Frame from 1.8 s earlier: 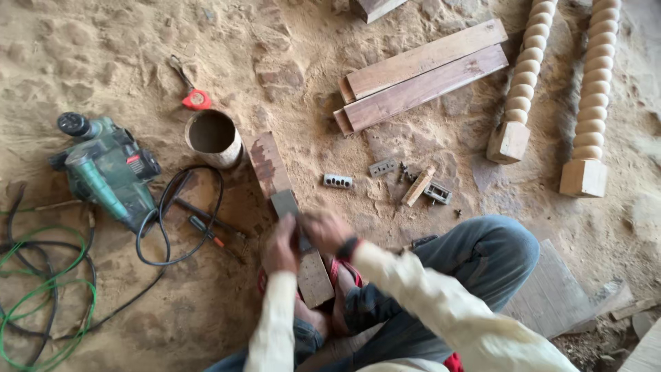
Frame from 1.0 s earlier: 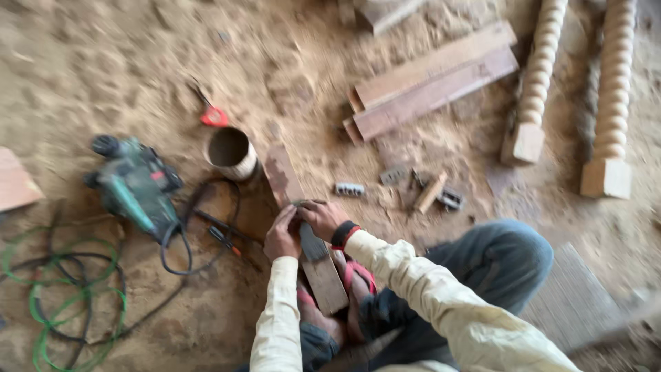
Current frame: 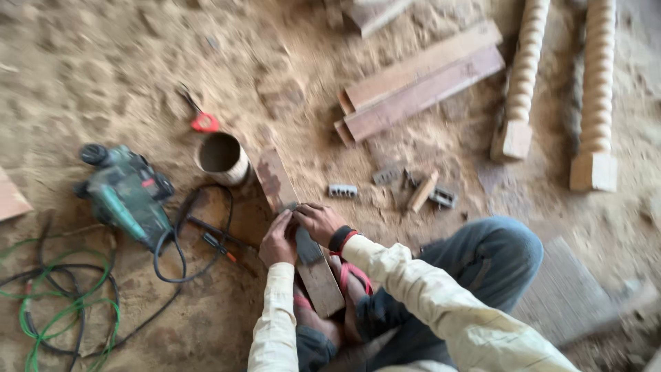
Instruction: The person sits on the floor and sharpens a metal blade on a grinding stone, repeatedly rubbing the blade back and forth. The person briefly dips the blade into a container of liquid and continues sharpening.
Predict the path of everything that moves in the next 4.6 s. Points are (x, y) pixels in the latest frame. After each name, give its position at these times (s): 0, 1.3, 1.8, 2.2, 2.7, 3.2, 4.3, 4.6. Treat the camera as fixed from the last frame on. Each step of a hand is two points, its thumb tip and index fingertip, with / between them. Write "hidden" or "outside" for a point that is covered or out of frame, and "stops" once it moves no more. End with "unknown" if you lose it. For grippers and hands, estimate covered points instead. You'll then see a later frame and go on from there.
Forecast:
metal planer blade in sharpening holder: (293, 211) (307, 249) (301, 253) (292, 225) (289, 226) (292, 224) (297, 250) (285, 205)
left hand: (290, 228)/(290, 216) (300, 241)/(300, 232) (297, 249)/(297, 238) (280, 229)/(284, 223) (278, 236)/(281, 225) (288, 237)/(286, 222) (289, 249)/(290, 238) (278, 223)/(277, 213)
right hand: (309, 227)/(300, 217) (317, 240)/(305, 233) (311, 245)/(300, 240) (302, 239)/(290, 223) (298, 231)/(290, 224) (303, 230)/(293, 222) (304, 245)/(295, 236) (295, 218)/(284, 211)

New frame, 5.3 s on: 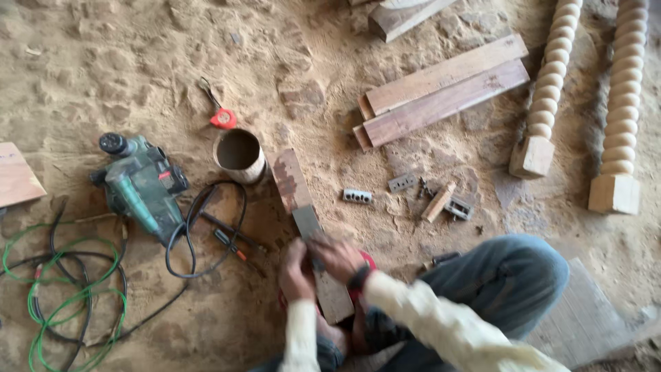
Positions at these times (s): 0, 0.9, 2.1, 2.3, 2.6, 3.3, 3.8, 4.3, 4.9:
metal planer blade in sharpening holder: (309, 246) (305, 211) (317, 262) (298, 215) (309, 257) (296, 218) (304, 216) (304, 212) (319, 211)
left hand: (296, 249)/(299, 240) (299, 231)/(296, 217) (309, 264)/(306, 253) (295, 231)/(290, 218) (302, 257)/(301, 244) (294, 233)/(288, 224) (302, 232)/(296, 223) (301, 228)/(299, 217) (313, 219)/(312, 208)
right hand: (321, 252)/(307, 239) (314, 221)/(303, 219) (319, 257)/(310, 250) (307, 225)/(300, 218) (316, 253)/(307, 241) (306, 229)/(297, 222) (315, 229)/(304, 222) (319, 222)/(306, 216) (328, 216)/(320, 210)

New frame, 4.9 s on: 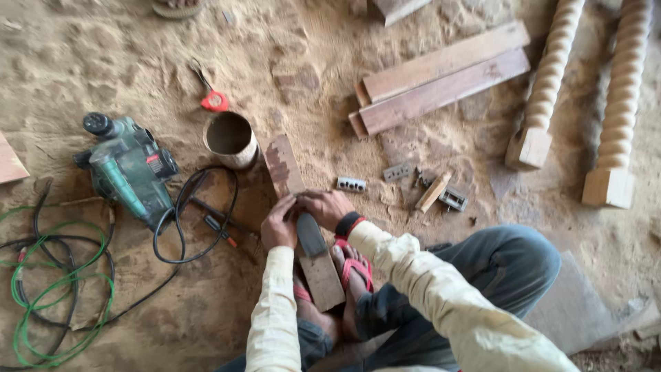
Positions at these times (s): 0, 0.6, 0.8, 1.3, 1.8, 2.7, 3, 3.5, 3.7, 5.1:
metal planer blade in sharpening holder: (299, 199) (297, 210) (306, 233) (309, 235) (313, 234) (310, 233) (296, 200) (295, 196) (305, 237) (296, 205)
left hand: (293, 208)/(292, 196) (292, 228)/(291, 213) (296, 239)/(293, 224) (302, 240)/(300, 227) (306, 239)/(305, 226) (301, 233)/(301, 219) (293, 210)/(290, 197) (293, 207)/(290, 194) (295, 241)/(298, 223) (291, 212)/(290, 198)
right hand: (308, 204)/(300, 199) (309, 219)/(299, 215) (316, 234)/(303, 224) (321, 238)/(308, 229) (324, 234)/(311, 226) (317, 227)/(306, 221) (309, 204)/(299, 197) (309, 198)/(299, 194) (311, 230)/(303, 225) (306, 208)/(297, 200)

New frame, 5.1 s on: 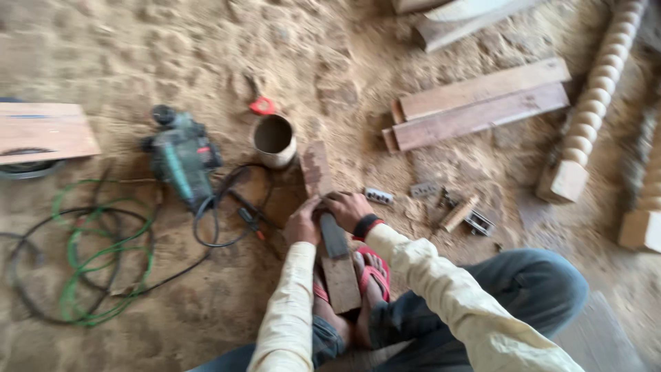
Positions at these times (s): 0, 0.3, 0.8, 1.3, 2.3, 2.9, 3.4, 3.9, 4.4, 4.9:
metal planer blade in sharpening holder: (322, 204) (315, 194) (301, 200) (315, 256) (292, 208) (265, 124) (266, 126) (257, 114) (253, 111) (268, 125)
left hand: (317, 209)/(317, 197) (308, 206)/(309, 190) (302, 217)/(301, 209) (310, 276)/(313, 255) (291, 225)/(288, 215) (257, 124)/(256, 123) (257, 129)/(259, 122) (258, 119)/(248, 111) (257, 116)/(248, 107) (262, 130)/(261, 124)
right hand: (331, 208)/(323, 200) (321, 201)/(316, 191) (366, 203)/(375, 164) (425, 220)/(421, 205) (356, 244)/(350, 235) (357, 243)/(350, 237) (351, 247)/(344, 239) (351, 252)/(345, 244) stops

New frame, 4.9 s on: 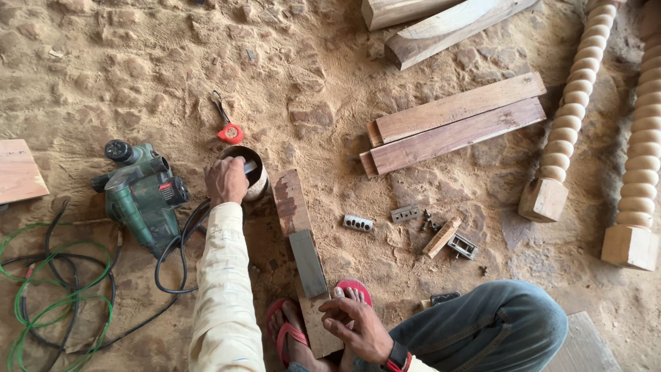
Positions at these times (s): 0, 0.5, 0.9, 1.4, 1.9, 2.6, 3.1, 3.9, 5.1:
metal planer blade in sharpening holder: (248, 166) (227, 155) (227, 152) (244, 159) (252, 183) (267, 208) (244, 157) (247, 180) (319, 284)
left hand: (241, 172)/(240, 166) (226, 159)/(218, 145) (226, 159)/(218, 148) (241, 169)/(237, 158) (250, 189)/(244, 185) (262, 213)/(258, 199) (238, 169)/(235, 154) (244, 183)/(234, 170) (312, 293)/(313, 276)
right hand: (326, 321)/(323, 310) (324, 323)/(320, 309) (323, 327)/(320, 313) (321, 327)/(318, 308) (286, 175)/(285, 166) (291, 210)/(284, 200) (292, 219)/(290, 210) (281, 199)/(256, 167) (325, 294)/(320, 271)

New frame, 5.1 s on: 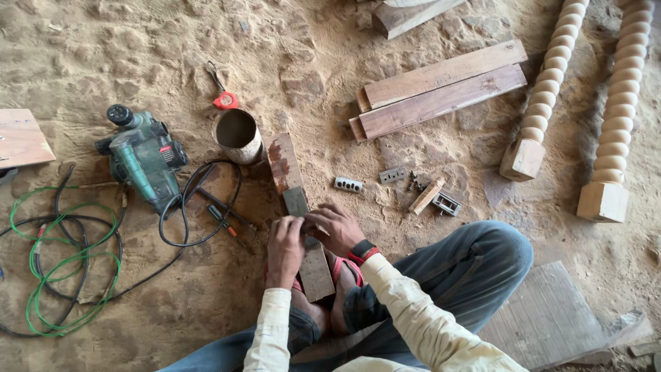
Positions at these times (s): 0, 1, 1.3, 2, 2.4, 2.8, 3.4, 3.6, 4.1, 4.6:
metal planer blade in sharpening holder: (306, 224) (311, 247) (308, 201) (307, 233) (305, 220) (303, 194) (316, 227) (313, 216) (316, 213) (314, 207)
left hand: (300, 234)/(300, 218) (302, 244)/(301, 233) (301, 213)/(299, 203) (299, 242)/(296, 232) (298, 229)/(298, 219) (293, 208)/(293, 198) (301, 234)/(309, 223) (300, 226)/(305, 214) (303, 225)/(308, 210) (302, 220)/(309, 204)
right hand: (311, 233)/(307, 212) (315, 240)/(312, 230) (317, 210)/(311, 201) (318, 238)/(307, 229) (317, 225)/(306, 214) (308, 202)/(302, 195) (324, 223)/(313, 223) (327, 219)/(315, 214) (331, 221)/(316, 210) (325, 214)/(317, 208)

